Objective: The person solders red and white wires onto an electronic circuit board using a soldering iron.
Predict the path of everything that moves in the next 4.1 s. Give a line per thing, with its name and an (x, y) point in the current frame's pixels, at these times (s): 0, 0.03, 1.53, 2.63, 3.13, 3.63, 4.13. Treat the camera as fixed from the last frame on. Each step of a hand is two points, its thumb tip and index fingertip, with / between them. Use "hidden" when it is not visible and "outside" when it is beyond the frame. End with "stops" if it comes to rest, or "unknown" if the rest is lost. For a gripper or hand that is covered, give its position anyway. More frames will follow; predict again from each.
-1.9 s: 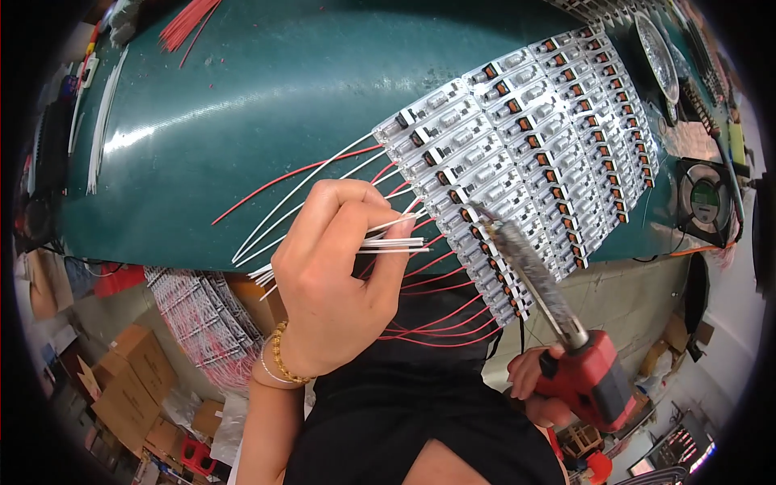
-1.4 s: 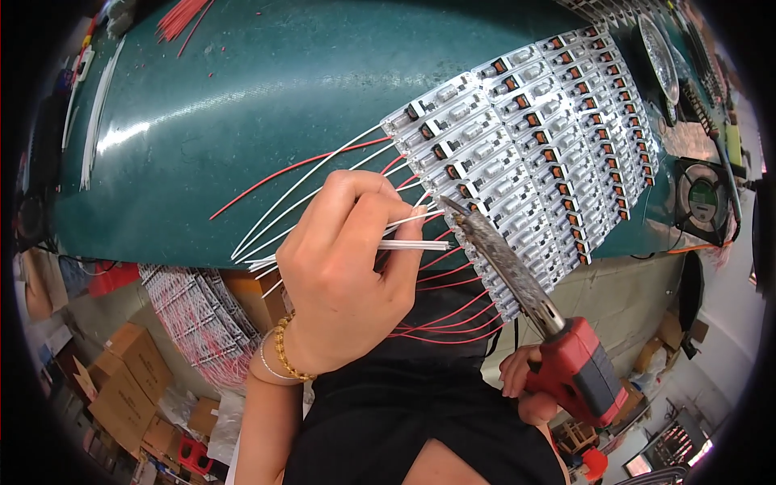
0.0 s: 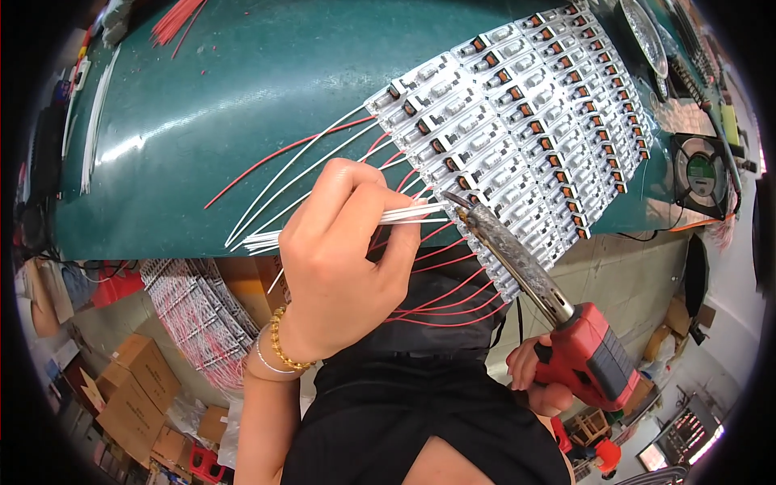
red soldering gun: (570, 325) (570, 325) (564, 342) (564, 342) (568, 337) (580, 336) (560, 352)
bunch of white wires: (346, 227) (347, 227) (362, 245) hidden (358, 241) (289, 226) (374, 267)
left hand: (403, 217)/(400, 211) (403, 215)/(399, 210) (415, 228)/(418, 223) unknown
right hand: (563, 425)/(539, 330) (561, 420)/(537, 328) (527, 399)/(519, 386) (517, 419)/(520, 385) (547, 420)/(542, 327) (560, 418)/(553, 325) (540, 425)/(524, 376)

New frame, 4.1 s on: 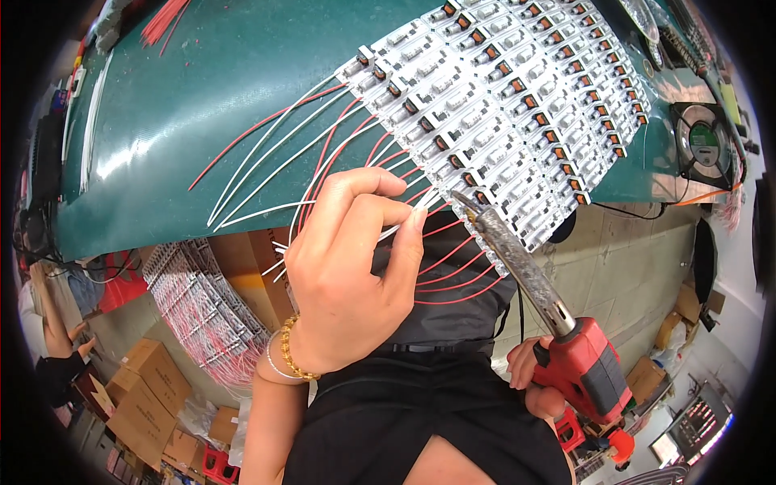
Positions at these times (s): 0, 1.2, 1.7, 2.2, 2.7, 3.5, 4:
red soldering gun: (567, 335) (571, 341) (569, 340) (568, 340) (572, 341) (563, 344) (580, 349)
bunch of white wires: (354, 242) (367, 246) (366, 247) (367, 246) (364, 249) (385, 259) (385, 260)
left hand: (410, 218)/(399, 218) (425, 225)/(415, 225) (426, 225)/(416, 225) (426, 223)/(416, 223) (423, 224)/(413, 224) (432, 244)/(431, 241) (430, 245)/(431, 238)
right hand: (547, 416)/(530, 363) (541, 412)/(529, 385) (542, 416)/(525, 381) (548, 415)/(526, 378) (558, 413)/(534, 382) (546, 411)/(528, 384) (562, 428)/(550, 354)

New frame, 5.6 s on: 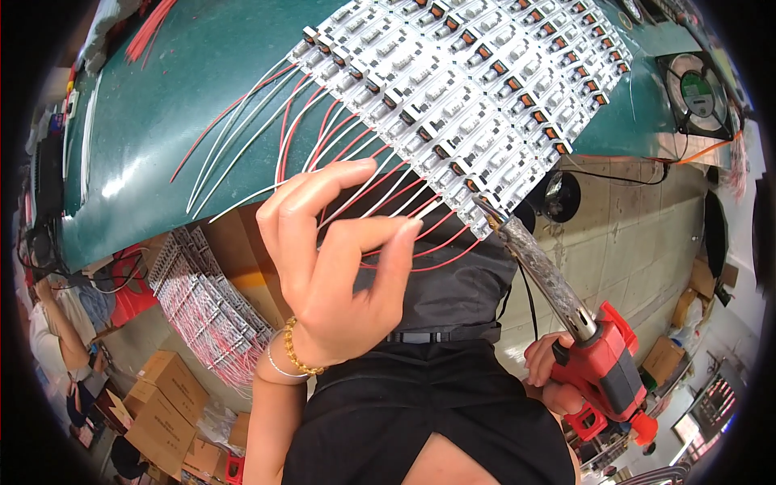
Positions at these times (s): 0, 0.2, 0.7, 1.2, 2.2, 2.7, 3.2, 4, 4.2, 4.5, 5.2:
red soldering gun: (587, 339) (584, 342) (582, 338) (602, 325) (617, 244) (623, 270) (589, 339) (580, 340) (599, 324) (614, 281) (649, 170)
bunch of white wires: (370, 240) (388, 255) (389, 253) (390, 251) hidden hidden hidden hidden hidden hidden hidden
single white wire: hidden hidden hidden hidden (99, 119) (107, 124) (402, 268) (406, 273) (410, 259) (406, 267) (394, 290)
left hand: (403, 222)/(393, 223) (433, 236)/(424, 236) unknown
right hand: (569, 422)/(552, 345) (571, 410)/(545, 379) (570, 379)/(541, 370) (585, 424)/(575, 321) (610, 318)/(593, 252) (604, 346)/(589, 271) (579, 421)/(568, 331) (572, 407)/(543, 378) (589, 394)/(571, 306) (602, 360)/(585, 273) (637, 238)/(635, 167)

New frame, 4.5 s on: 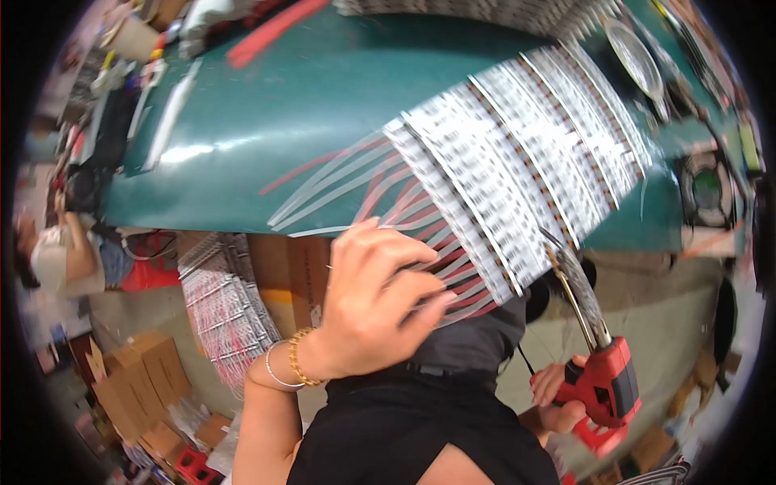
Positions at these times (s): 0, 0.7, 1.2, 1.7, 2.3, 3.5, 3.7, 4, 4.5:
red soldering gun: (599, 354) (642, 265) (637, 259) (638, 265) (634, 242) (595, 209) (580, 208) (597, 221) (612, 224)
single white wire: (435, 318) (425, 334) stops
bunch of white wires: hidden (170, 120) (144, 97) (158, 95) (343, 98) (387, 125) (385, 127) (387, 127) (368, 83)
left hand: (430, 288)/(421, 280) (173, 116)/(169, 114) (143, 91)/(142, 91) (186, 114)/(187, 107) (382, 100)/(366, 102) (434, 113)/(415, 116) (433, 114)/(415, 116) (434, 117)/(417, 113) (409, 84)/(393, 94)
right hand: (579, 416)/(576, 346) (621, 319)/(633, 261) (620, 318)/(624, 265) (624, 325)/(622, 273) (597, 341)/(590, 307) (610, 279)/(584, 229) (594, 286)/(569, 247) (581, 291)/(587, 245) (617, 298)/(582, 245)

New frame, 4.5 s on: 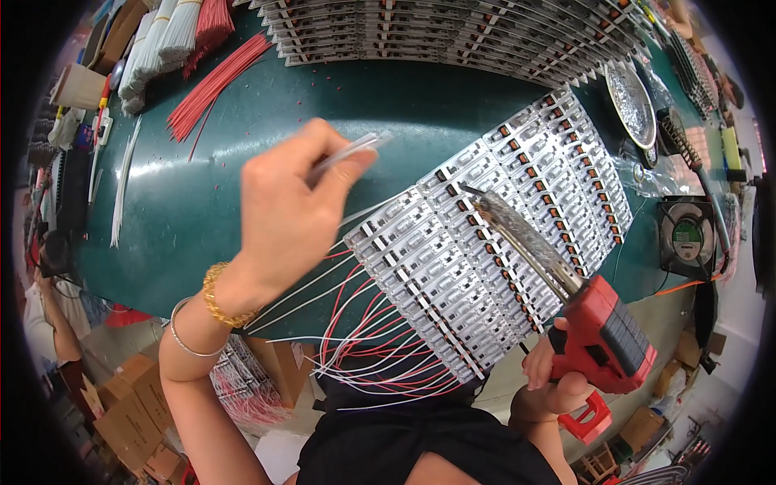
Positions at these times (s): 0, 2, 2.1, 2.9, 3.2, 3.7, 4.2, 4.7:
red soldering gun: (582, 303) (559, 319) (559, 319) (575, 331) (558, 332) (564, 339) (575, 345) (579, 346)
bunch of white wires: (321, 167) (363, 228) (363, 228) (368, 241) (369, 241) (368, 241) (312, 187) (369, 278)
left hand: (370, 165)/(351, 176) (414, 217)/(407, 211) (414, 217)/(407, 212) (414, 232)/(421, 225) (411, 238)/(423, 231) (412, 238)/(424, 233) (349, 179)/(355, 182) (423, 254)/(417, 252)
right hand: (573, 388)/(551, 312) (557, 396)/(539, 329) (554, 394)/(539, 328) (566, 411)/(546, 330) (555, 405)/(527, 365) (551, 417)/(540, 341) (560, 416)/(544, 343) (570, 417)/(550, 346)

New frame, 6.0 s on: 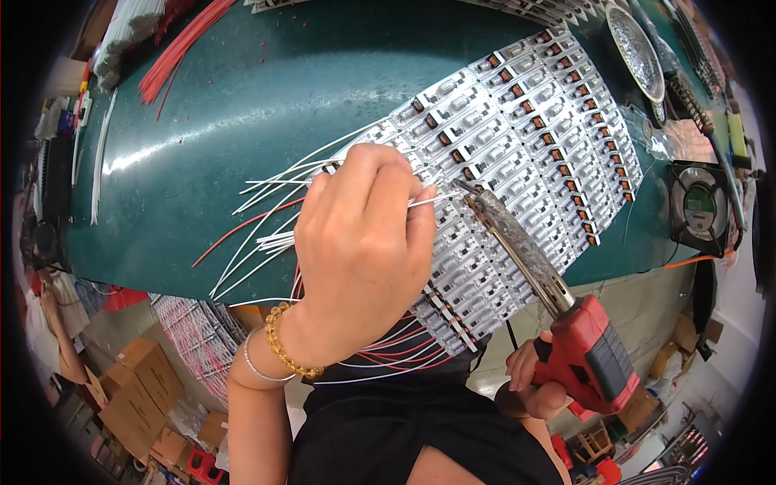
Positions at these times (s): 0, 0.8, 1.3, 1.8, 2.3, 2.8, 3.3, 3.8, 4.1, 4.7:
red soldering gun: (567, 320) (567, 330) (562, 328) (570, 330) (586, 335) (561, 339) (564, 342) (577, 356) (566, 351) (570, 353)
bunch of white wires: (354, 223) (363, 236) (366, 235) (368, 235) (371, 234) (372, 234) (369, 237) (374, 248) stops
left hand: (413, 197)/(408, 195) (422, 215)/(416, 217) unknown
right hand: (552, 412)/(538, 320) (551, 409)/(536, 334) (545, 413)/(540, 327) (559, 412)/(538, 325) (574, 416)/(552, 330) (556, 413)/(535, 378) (556, 412)/(522, 397) (562, 428)/(546, 343) (558, 426)/(532, 395) (554, 428)/(541, 345)

